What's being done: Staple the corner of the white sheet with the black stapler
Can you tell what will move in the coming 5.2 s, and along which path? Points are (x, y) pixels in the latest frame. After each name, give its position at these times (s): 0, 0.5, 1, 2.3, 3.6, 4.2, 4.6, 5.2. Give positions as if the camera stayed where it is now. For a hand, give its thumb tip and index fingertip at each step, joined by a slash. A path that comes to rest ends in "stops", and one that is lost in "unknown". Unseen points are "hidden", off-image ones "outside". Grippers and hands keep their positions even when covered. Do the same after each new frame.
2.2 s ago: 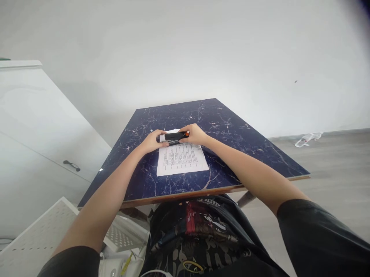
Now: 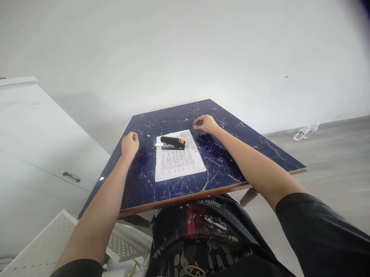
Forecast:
small strip of staples: (194, 128) (203, 124) hidden hidden hidden hidden hidden hidden
left hand: (139, 136)/(140, 135) (146, 143)/(150, 137) (146, 142)/(149, 142) (160, 145)/(160, 143) (159, 144)/(161, 144) (151, 146)/(155, 141) (156, 145)/(157, 141) (162, 146)/(161, 139)
right hand: (195, 128)/(194, 125) (202, 124)/(207, 117) (193, 122)/(188, 128) (187, 125)/(181, 135) (185, 129)/(181, 137) (185, 143)/(181, 139) (187, 148)/(179, 142) (186, 148)/(178, 140)

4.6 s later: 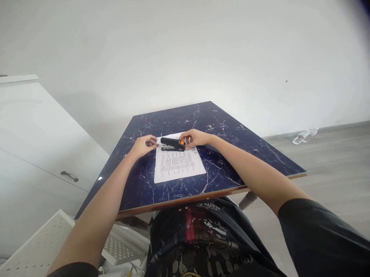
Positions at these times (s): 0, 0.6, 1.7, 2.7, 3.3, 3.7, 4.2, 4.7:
black stapler with orange button: (173, 144) (173, 144) (172, 144) (198, 128) (196, 130) (194, 133) (193, 135) (192, 137)
white printed sheet: (178, 158) (178, 158) (178, 158) hidden (166, 145) stops
right hand: (187, 149)/(179, 143) (185, 149)/(178, 141) (172, 147)/(172, 141) (194, 128)/(196, 126) (190, 130)/(193, 129) (189, 133)/(192, 132) (186, 136)/(190, 135) (180, 134)/(190, 139)

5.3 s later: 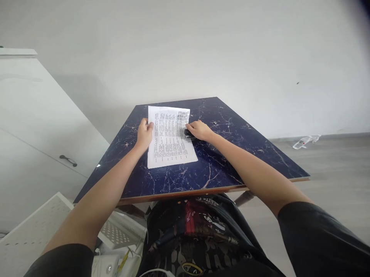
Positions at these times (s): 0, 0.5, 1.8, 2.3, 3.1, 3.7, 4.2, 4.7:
black stapler with orange button: (194, 134) (193, 134) (201, 130) (203, 128) (201, 147) (235, 150) (213, 149) (156, 149)
white printed sheet: (170, 136) (170, 136) (170, 138) (173, 144) (190, 152) (220, 151) (199, 150) (145, 152)
left hand: (154, 122)/(153, 123) (154, 122)/(154, 123) (154, 124)/(154, 124) (157, 131)/(155, 130) (158, 133)/(152, 129) (157, 132)/(153, 131) (137, 130)/(138, 127) (123, 129)/(122, 128)
right hand: (186, 125)/(194, 133) (187, 124)/(191, 134) (195, 118)/(197, 127) (194, 130)/(197, 127) (193, 148)/(190, 144) (223, 117)/(220, 123) (187, 132)/(193, 124) (142, 135)/(149, 126)

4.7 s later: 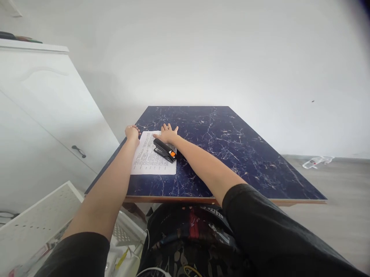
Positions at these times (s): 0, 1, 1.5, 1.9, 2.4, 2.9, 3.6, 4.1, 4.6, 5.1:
black stapler with orange button: (165, 150) (206, 153) (199, 145) (198, 146) (198, 145) (197, 137) (202, 139) (200, 145) stops
white printed sheet: (154, 152) (194, 154) stops
small strip of staples: hidden hidden hidden hidden hidden hidden (167, 127) (185, 135) (170, 131) (169, 128)
left hand: (137, 128)/(136, 126) (187, 152)/(190, 144) (187, 153)/(192, 143) (185, 154)/(188, 143) (186, 155)/(188, 141) (174, 125)/(181, 135) (169, 128)/(170, 125) (194, 142)/(191, 137) (174, 129)/(173, 130) (165, 133)/(168, 128)
right hand: (154, 135)/(160, 127) (206, 149)/(205, 147) (205, 146)/(201, 144) (207, 144)/(200, 143) (201, 150)/(196, 145) (201, 140)/(191, 138) (201, 143)/(201, 136) (195, 145)/(190, 138) (214, 129)/(212, 129) (224, 127)/(221, 126)

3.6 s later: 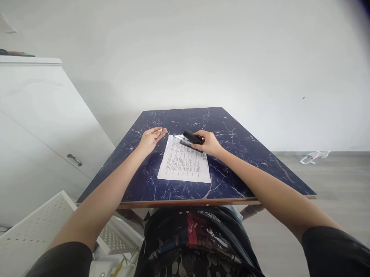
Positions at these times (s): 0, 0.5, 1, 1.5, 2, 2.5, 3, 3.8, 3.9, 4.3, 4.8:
small strip of staples: (160, 131) (175, 139) (163, 135) (162, 132) (162, 132) (163, 134) (164, 135) (172, 137) (172, 137) (173, 138) hidden
left hand: (160, 132)/(162, 129) (184, 145)/(181, 140) (165, 133)/(165, 134) (158, 137)/(161, 132) (156, 136)/(163, 132) (160, 137)/(163, 133) (161, 138)/(166, 136) (173, 139)/(170, 138) (173, 138)/(170, 137) (174, 138)/(172, 137) (175, 144)/(176, 142)
right hand: (192, 145)/(192, 138) (185, 148)/(180, 142) (205, 131)/(203, 131) (215, 128)/(213, 128) (217, 127)/(214, 128) (215, 129)/(212, 130) (213, 130)/(211, 131) stops

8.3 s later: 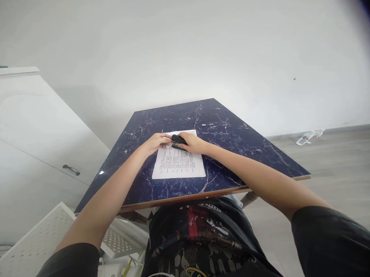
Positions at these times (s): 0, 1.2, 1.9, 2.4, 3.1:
black stapler with orange button: (183, 143) (187, 143) (203, 135) (202, 137) (196, 138)
white printed sheet: (179, 155) (179, 155) (170, 144) (168, 143) (174, 146)
left hand: (172, 142)/(172, 139) (163, 137)/(160, 135) (150, 126)/(148, 126) (149, 123)/(148, 126) (155, 127)/(155, 129)
right hand: (179, 145)/(178, 141) (182, 145)/(177, 137) (195, 131)/(197, 133) (192, 126)/(204, 133) (187, 129)/(190, 134)

